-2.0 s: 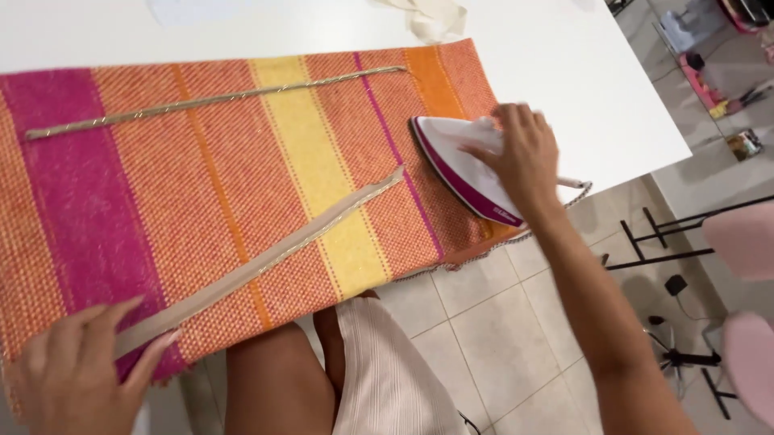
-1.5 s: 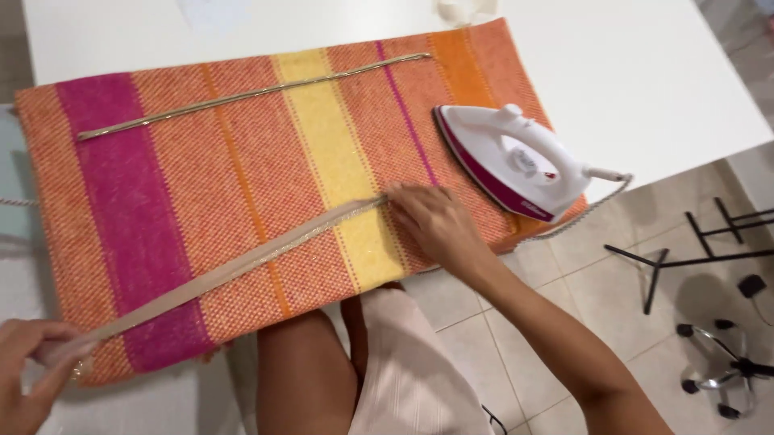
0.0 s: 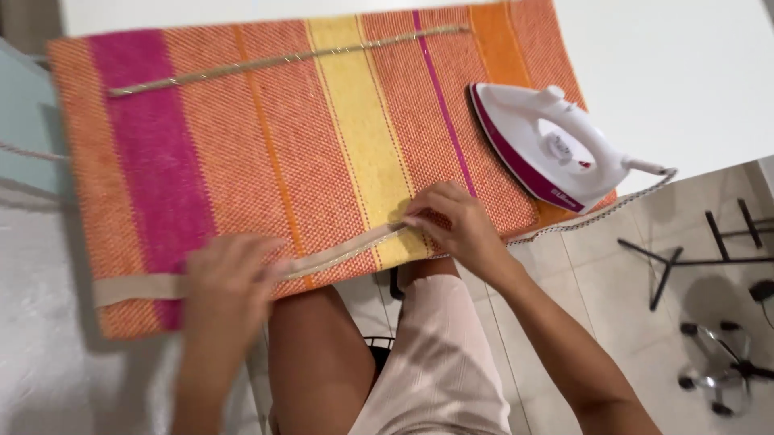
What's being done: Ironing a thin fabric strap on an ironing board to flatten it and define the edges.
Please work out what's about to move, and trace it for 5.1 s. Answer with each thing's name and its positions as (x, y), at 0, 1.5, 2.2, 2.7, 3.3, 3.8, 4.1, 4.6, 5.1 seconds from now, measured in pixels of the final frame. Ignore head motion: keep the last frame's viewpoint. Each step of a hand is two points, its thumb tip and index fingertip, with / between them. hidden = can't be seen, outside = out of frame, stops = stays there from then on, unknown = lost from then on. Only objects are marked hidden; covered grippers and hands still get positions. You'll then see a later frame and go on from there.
white and magenta iron: (547, 145) (547, 145) (547, 145) (547, 145) (547, 145) (555, 150) (559, 200) (553, 201) (549, 199)
wide beige fabric strap with gold edge: (281, 271) (314, 259) (292, 176) (315, 172) (324, 169) (317, 174) (319, 172) (317, 171) (313, 172)
left hand: (289, 263)/(284, 247) (341, 277)/(325, 254) (231, 120)/(180, 143) (436, 225)/(444, 203) (438, 215)/(441, 215) (435, 221)/(440, 216) (431, 216)/(439, 217) (432, 217)/(435, 207) (419, 220)/(432, 216)
right hand: (406, 226)/(401, 212) (417, 231)/(413, 198) (440, 245)/(449, 250) (465, 228)/(468, 212) (541, 201)/(536, 181) (563, 131)/(587, 139) (558, 227)/(563, 206) (546, 233)/(548, 202) (545, 231)/(543, 198)

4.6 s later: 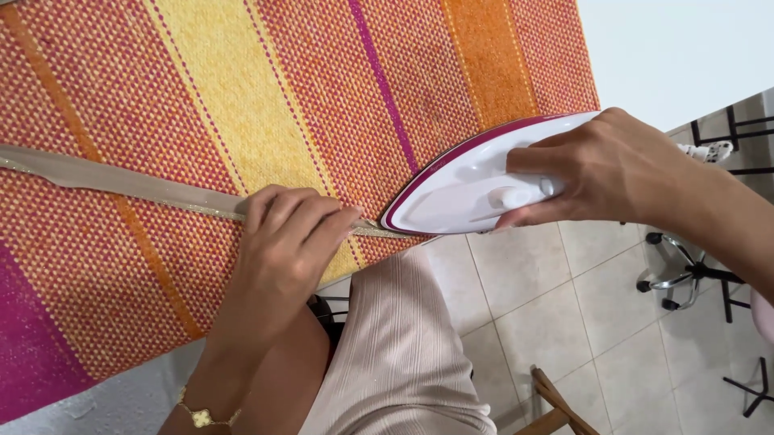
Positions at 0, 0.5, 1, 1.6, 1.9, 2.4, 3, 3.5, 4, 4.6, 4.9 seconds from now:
white and magenta iron: (522, 175) (518, 173) (507, 168) (494, 166) (489, 166) (474, 164) (461, 161) (462, 162) (460, 162) (444, 161) (441, 161)
wide beige fabric strap with gold edge: (155, 188) (153, 188) (144, 186) (135, 184) (134, 185) (137, 185) (135, 183) (130, 183) (127, 182) stops
left hand: (355, 226)/(356, 215) (338, 228)/(355, 225) (332, 227)/(350, 226) (316, 226)/(328, 223) (308, 227)/(329, 220) (301, 231)/(322, 214) (283, 233)/(306, 211) (277, 228)/(296, 214) (281, 225)/(293, 223) (268, 232)/(290, 206) (252, 220)/(258, 211)
right hand: (510, 228)/(516, 181) (509, 226)/(510, 175) (499, 220)/(501, 172) (485, 216)/(491, 167) (480, 217)/(481, 167) (462, 219)/(476, 165) (451, 216)/(460, 160) (452, 218)/(459, 162) (449, 217)/(460, 164) (432, 212)/(447, 159) (429, 211)/(450, 160)

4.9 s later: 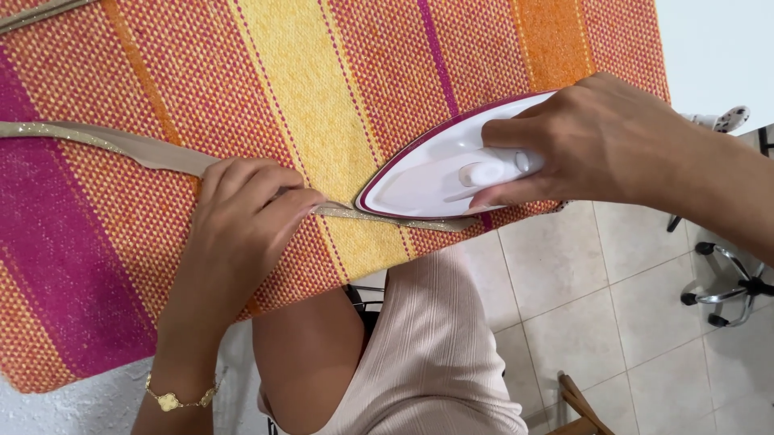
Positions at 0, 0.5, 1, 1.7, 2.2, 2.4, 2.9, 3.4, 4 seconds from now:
white and magenta iron: (497, 156) (488, 155) (473, 150) (467, 153) (467, 156) (466, 155) (463, 150) (461, 148) (446, 146)
wide beige fabric strap with gold edge: (198, 164) (207, 166) (204, 167) (230, 177) (233, 192) stops
left hand: (310, 206)/(317, 197) (301, 204)/(311, 210) (295, 206)/(311, 204) (90, 152)/(99, 120) (17, 161)/(7, 164) (18, 180)/(11, 176) (279, 205)/(299, 174) (284, 208)/(299, 194) (283, 209)/(295, 193)
right hand: (483, 206)/(507, 155) (475, 202)/(501, 152) (457, 198)/(479, 145) (455, 200)/(483, 147) (454, 207)/(482, 151) (450, 210)/(485, 153) (450, 205)/(486, 146) (447, 205)/(493, 145) (430, 202)/(477, 144)

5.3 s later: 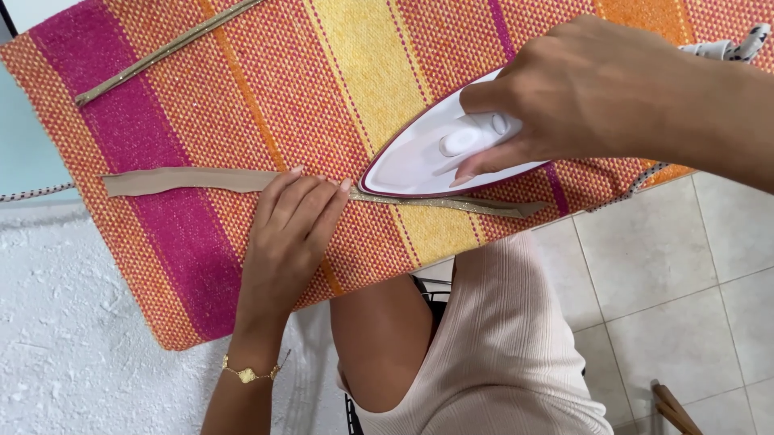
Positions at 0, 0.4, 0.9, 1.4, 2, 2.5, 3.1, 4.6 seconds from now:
white and magenta iron: (484, 127) (478, 126) (471, 124) (461, 123) (448, 120) (449, 121) (446, 120) (400, 123)
wide beige fabric strap with gold edge: (317, 188) (319, 188) (321, 190) (321, 189) (320, 190) (323, 189) (323, 187) (333, 189)
left hand: (336, 201)/(345, 189) (321, 201)/(341, 183) (312, 194)/(319, 186) (306, 195)/(321, 189) (298, 199)/(312, 184) (292, 184)/(283, 174) (280, 186)/(284, 181) (260, 191)/(264, 168)
right hand: (466, 183)/(506, 118) (458, 183)/(493, 118) (457, 181)/(484, 115) (446, 177)/(477, 114) (429, 174)/(462, 106) (434, 175)/(462, 105) (430, 172)/(465, 104) (371, 169)/(405, 103)

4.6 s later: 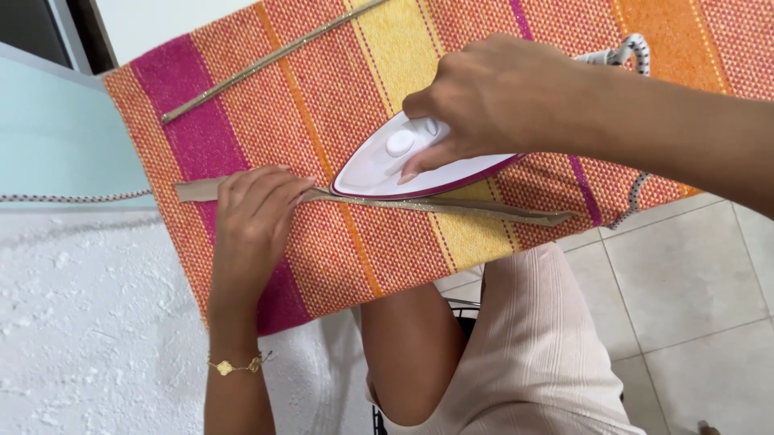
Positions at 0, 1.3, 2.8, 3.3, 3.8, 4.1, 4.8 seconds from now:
white and magenta iron: (433, 140) (435, 137) (684, 87) stops
wide beige fabric strap with gold edge: (369, 201) (371, 199) (341, 272) (342, 263) (347, 263) (347, 262) (356, 262)
left hand: (304, 201)/(309, 180) (288, 192)/(301, 194) (400, 242)/(398, 227) (456, 228)/(450, 221) (453, 232)/(451, 229) (460, 237)/(459, 225) (472, 229)/(478, 221)
right hand: (407, 180)/(437, 123) (406, 169)/(441, 114) (501, 227)/(496, 213) (493, 218)/(494, 209) (484, 225)/(483, 213) (478, 226)/(481, 214) (499, 216)/(497, 212)

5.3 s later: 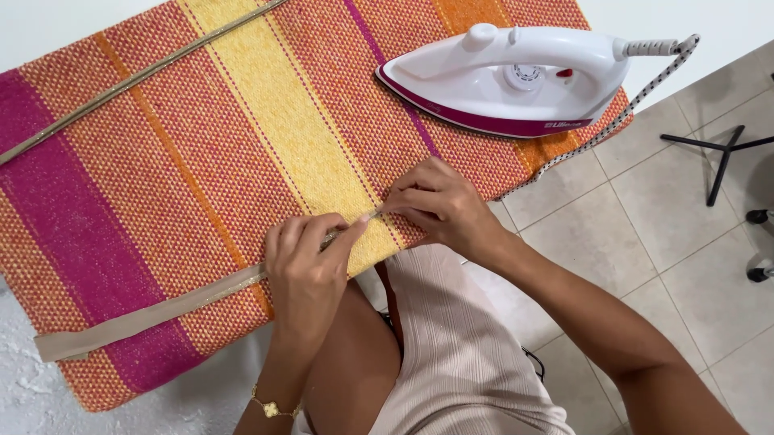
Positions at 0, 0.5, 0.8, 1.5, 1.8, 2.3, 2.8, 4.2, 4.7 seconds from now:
white and magenta iron: (508, 80) (508, 80) (508, 80) (508, 80) (508, 80) (491, 100) (485, 175) (450, 181) (441, 184)
wide beige fabric strap with gold edge: (239, 279) (240, 281) (236, 283) (228, 293) (222, 295) (208, 302) (198, 301) stops
left hand: (351, 228)/(363, 226) (351, 228)/(363, 227) (350, 228)/(362, 229) (354, 238)/(363, 234) (359, 233)/(368, 231) (349, 236)/(358, 236) (341, 232)/(353, 235) (333, 242)/(331, 240) (318, 250)/(321, 236)
right hand: (391, 207)/(387, 209) (397, 215)/(391, 210) (393, 210)/(388, 207) (442, 228)/(444, 223) (442, 99)/(441, 93) (498, 122)/(512, 79) (488, 201)/(501, 167) (461, 205)/(483, 168) (454, 204)/(473, 167)

